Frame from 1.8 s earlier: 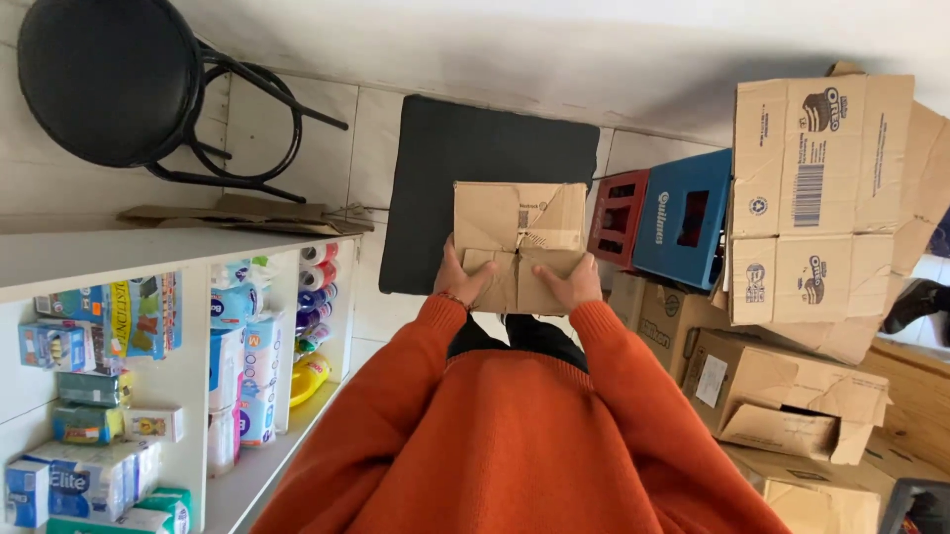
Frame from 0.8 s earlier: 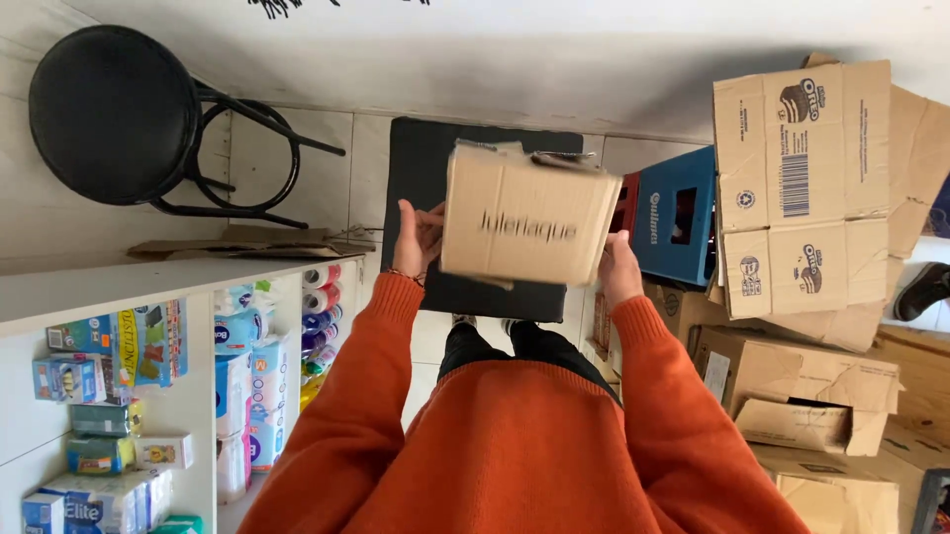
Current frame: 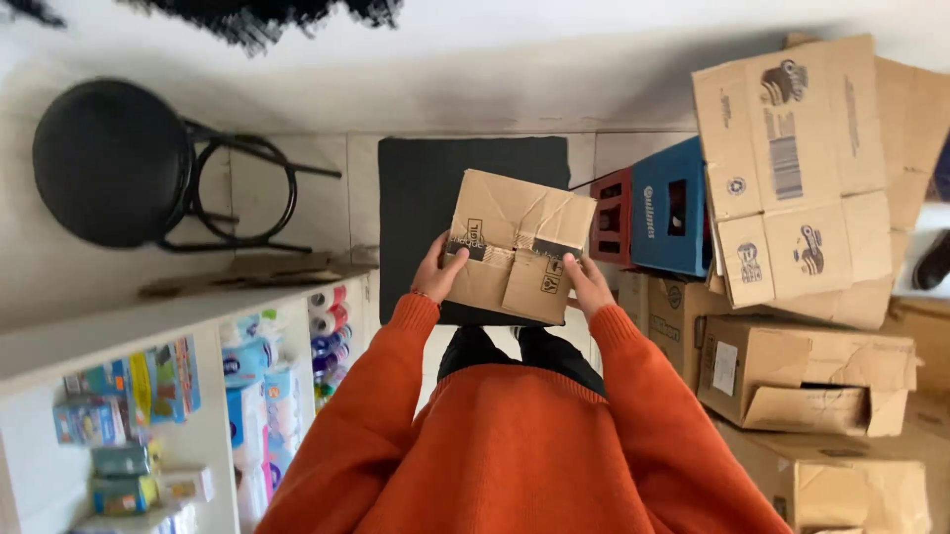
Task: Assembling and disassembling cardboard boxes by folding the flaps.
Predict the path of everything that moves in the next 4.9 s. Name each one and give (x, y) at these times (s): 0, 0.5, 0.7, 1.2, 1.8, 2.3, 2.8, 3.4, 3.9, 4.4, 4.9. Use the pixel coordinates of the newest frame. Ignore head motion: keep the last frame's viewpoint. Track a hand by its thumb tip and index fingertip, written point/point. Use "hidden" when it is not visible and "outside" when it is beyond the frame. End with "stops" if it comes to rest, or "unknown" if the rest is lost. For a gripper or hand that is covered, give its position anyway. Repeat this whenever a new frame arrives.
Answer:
brown Juleriaque cardboard box: (518, 246) (660, 320) (663, 384) (666, 442) (849, 407) (879, 416) (845, 410) stops
brown Oreo cardboard box: (794, 171) (794, 171) (794, 171) (794, 171) (794, 171) (794, 171) (794, 171) (783, 174) (759, 180) (700, 168) (620, 218)
left hand: (473, 245)/(450, 228) (549, 339)/(556, 288) (559, 372)/(580, 314) (634, 371)/(646, 341) (797, 365)/(803, 307) (853, 360)/(856, 325) (819, 337)/(801, 303) (717, 177)/(664, 169) (695, 167)/(669, 167) (630, 193)/(601, 185) (572, 249)/(545, 234)
right hand: (566, 250)/(574, 250) (672, 393)/(708, 373) (661, 454)/(695, 441) (658, 524)/(691, 501) (841, 463)/(826, 448) (865, 466)/(838, 467) (829, 454)/(847, 487) (785, 399)/(817, 400) (686, 331)/(686, 319) (656, 304)/(650, 299) (662, 309)/(658, 305)

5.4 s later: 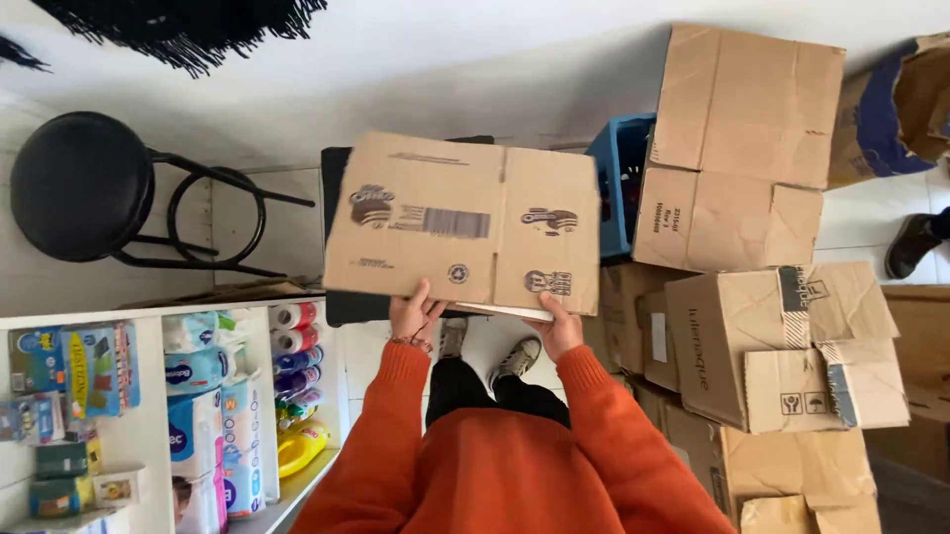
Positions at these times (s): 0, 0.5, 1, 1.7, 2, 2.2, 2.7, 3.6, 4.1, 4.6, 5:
brown Oreo cardboard box: (465, 223) (415, 246) (353, 219) (365, 208) (372, 207) (375, 214) (432, 217) (446, 222) (450, 201) (461, 189) (413, 198)
flattened white Guaymallen box: hidden hidden (501, 215) (761, 125) (744, 151) (733, 150) stops
left hand: (427, 272)/(413, 268) (365, 294)/(380, 322) (317, 267)/(327, 273) (326, 267)/(324, 275) (338, 267)/(337, 273) (353, 272)/(358, 279) (401, 282)/(398, 285) (401, 299)/(392, 262) (398, 273)/(394, 253) (401, 251)/(401, 244) (346, 208)/(340, 199)
right hand: (543, 294)/(544, 285) (482, 296)/(497, 290) (559, 243)/(565, 229) (758, 214)/(771, 209) (695, 232)/(714, 227) (622, 237)/(635, 245) (469, 255)/(474, 253) (490, 275)/(494, 259) (481, 255)/(494, 228) (494, 242)/(498, 219) (503, 221)/(506, 219)

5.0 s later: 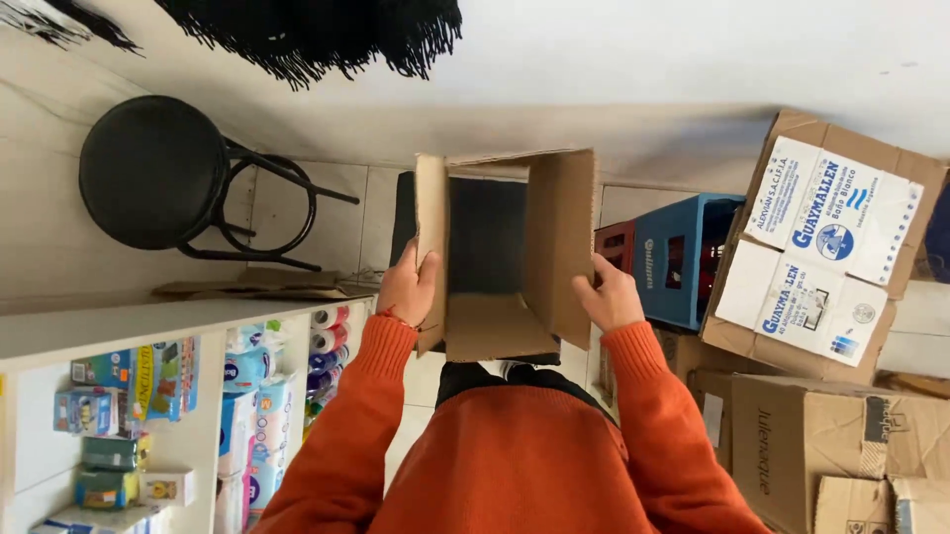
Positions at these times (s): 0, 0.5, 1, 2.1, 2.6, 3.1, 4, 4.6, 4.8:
brown Oreo cardboard box: (505, 252) (489, 264) (502, 256) (502, 259) (511, 250) (508, 254) (493, 256) (504, 261) (505, 261)
left hand: (438, 253)/(429, 238) (434, 275)/(425, 243) (462, 325)/(434, 264) (518, 303)/(489, 252) (519, 203)/(525, 180) (517, 183)/(515, 182) (485, 262)/(458, 242) (460, 251)/(453, 236) (462, 250)/(458, 232)
right hand: (580, 280)/(581, 277) (522, 290)/(522, 247) (497, 327)/(501, 284) (545, 257)/(567, 215) (537, 272)/(531, 232) (519, 290)/(509, 261) (504, 317)/(513, 314) (542, 256)/(560, 243) (548, 253)/(554, 248)

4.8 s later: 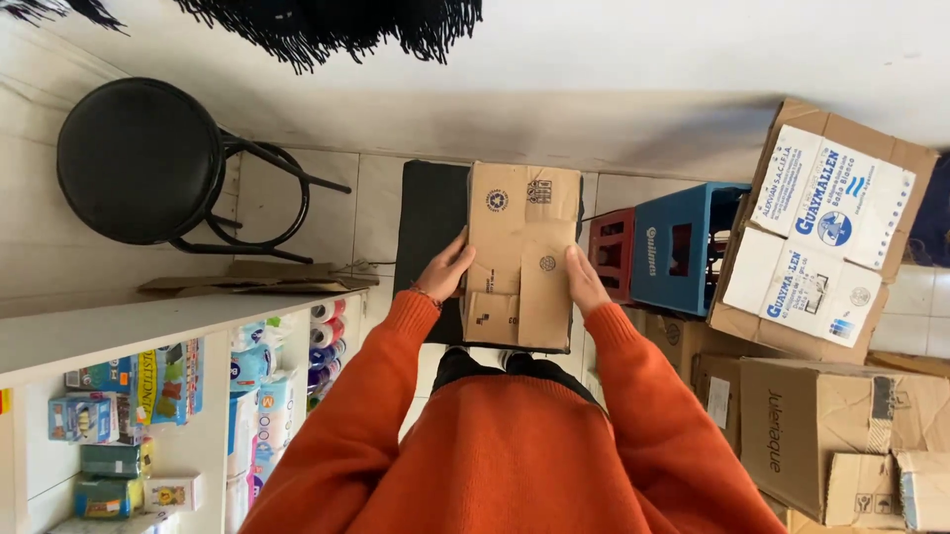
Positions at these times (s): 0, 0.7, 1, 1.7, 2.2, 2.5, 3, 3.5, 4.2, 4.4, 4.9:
brown Oreo cardboard box: (521, 254) (517, 225) (519, 251) (515, 258) (506, 264) (508, 268) (508, 266) (511, 270) (509, 265) (500, 260) (500, 262)
left hand: (480, 244)/(472, 225) (455, 236)/(463, 226) (500, 313)/(478, 260) (493, 307)/(462, 303) (503, 287)/(500, 239) (505, 241)/(525, 205) (514, 203)/(511, 202) (507, 285)/(518, 260) (488, 283)/(473, 261) (492, 271)/(478, 253) (483, 281)/(464, 240)
right hand: (566, 245)/(567, 240) (575, 259)/(571, 251) (547, 247)/(575, 230) (564, 227)/(551, 220) (525, 275)/(531, 229) (525, 296)/(534, 248) (534, 305)/(522, 263) (504, 332)/(506, 287) (506, 322)/(504, 304) (483, 340)/(499, 326) (514, 314)/(560, 271)

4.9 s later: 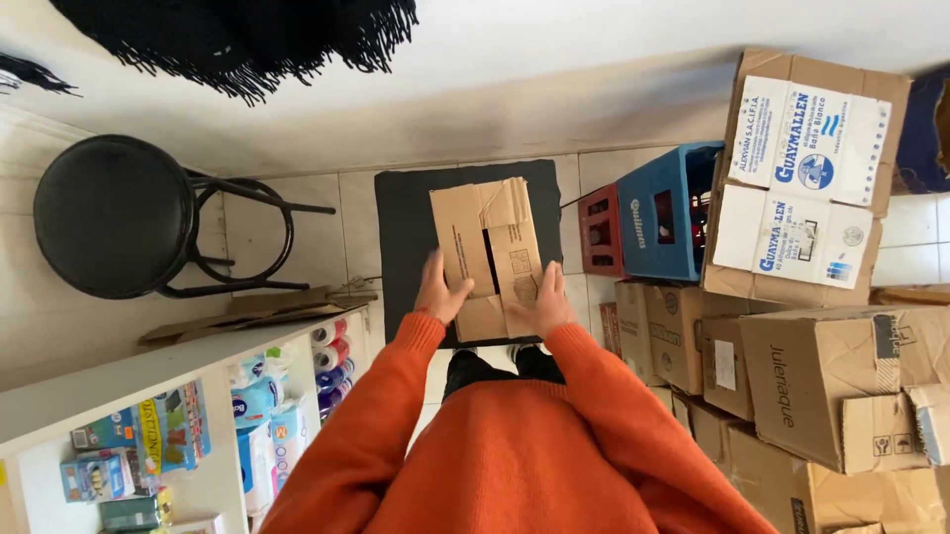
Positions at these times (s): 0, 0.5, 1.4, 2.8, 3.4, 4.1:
brown Oreo cardboard box: (487, 258) (523, 216) (730, 477) outside outside outside
left hand: (472, 280)/(447, 242) (468, 289)/(467, 255) (660, 435)/(692, 362) (946, 528)/(918, 475) outside/(939, 468) (768, 258)/(750, 263)
right hand: (509, 308)/(549, 258) (581, 275)/(582, 253) outside/(774, 488) outside outside (813, 363)/(786, 334)

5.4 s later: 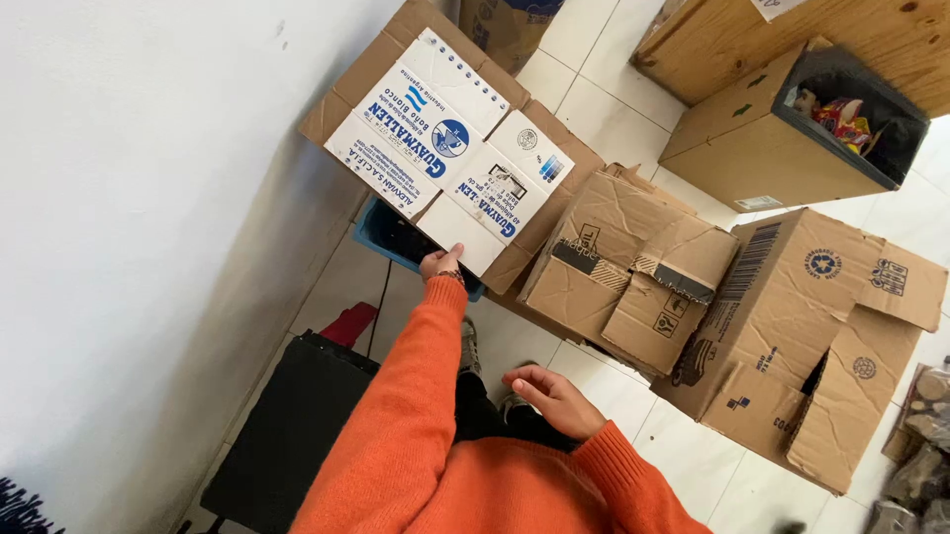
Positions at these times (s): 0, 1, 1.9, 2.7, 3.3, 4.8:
brown Juleriaque cardboard box: (628, 271) (640, 271) (677, 282) (662, 268) (662, 268) hidden
brown Oreo cardboard box: (809, 344) (803, 340) (839, 355) (742, 318) (854, 375) (783, 408)
left hand: (460, 245)/(448, 256) (566, 269)/(550, 233) (601, 287)/(576, 247) (664, 308)/(663, 296) (765, 377)/(772, 320) (771, 425)/(738, 382)
right hand: (515, 383)/(503, 380) (812, 393)/(882, 373) (884, 424)/(930, 400) (818, 393)/(809, 365) outside/(868, 414) (804, 450)/(811, 429)

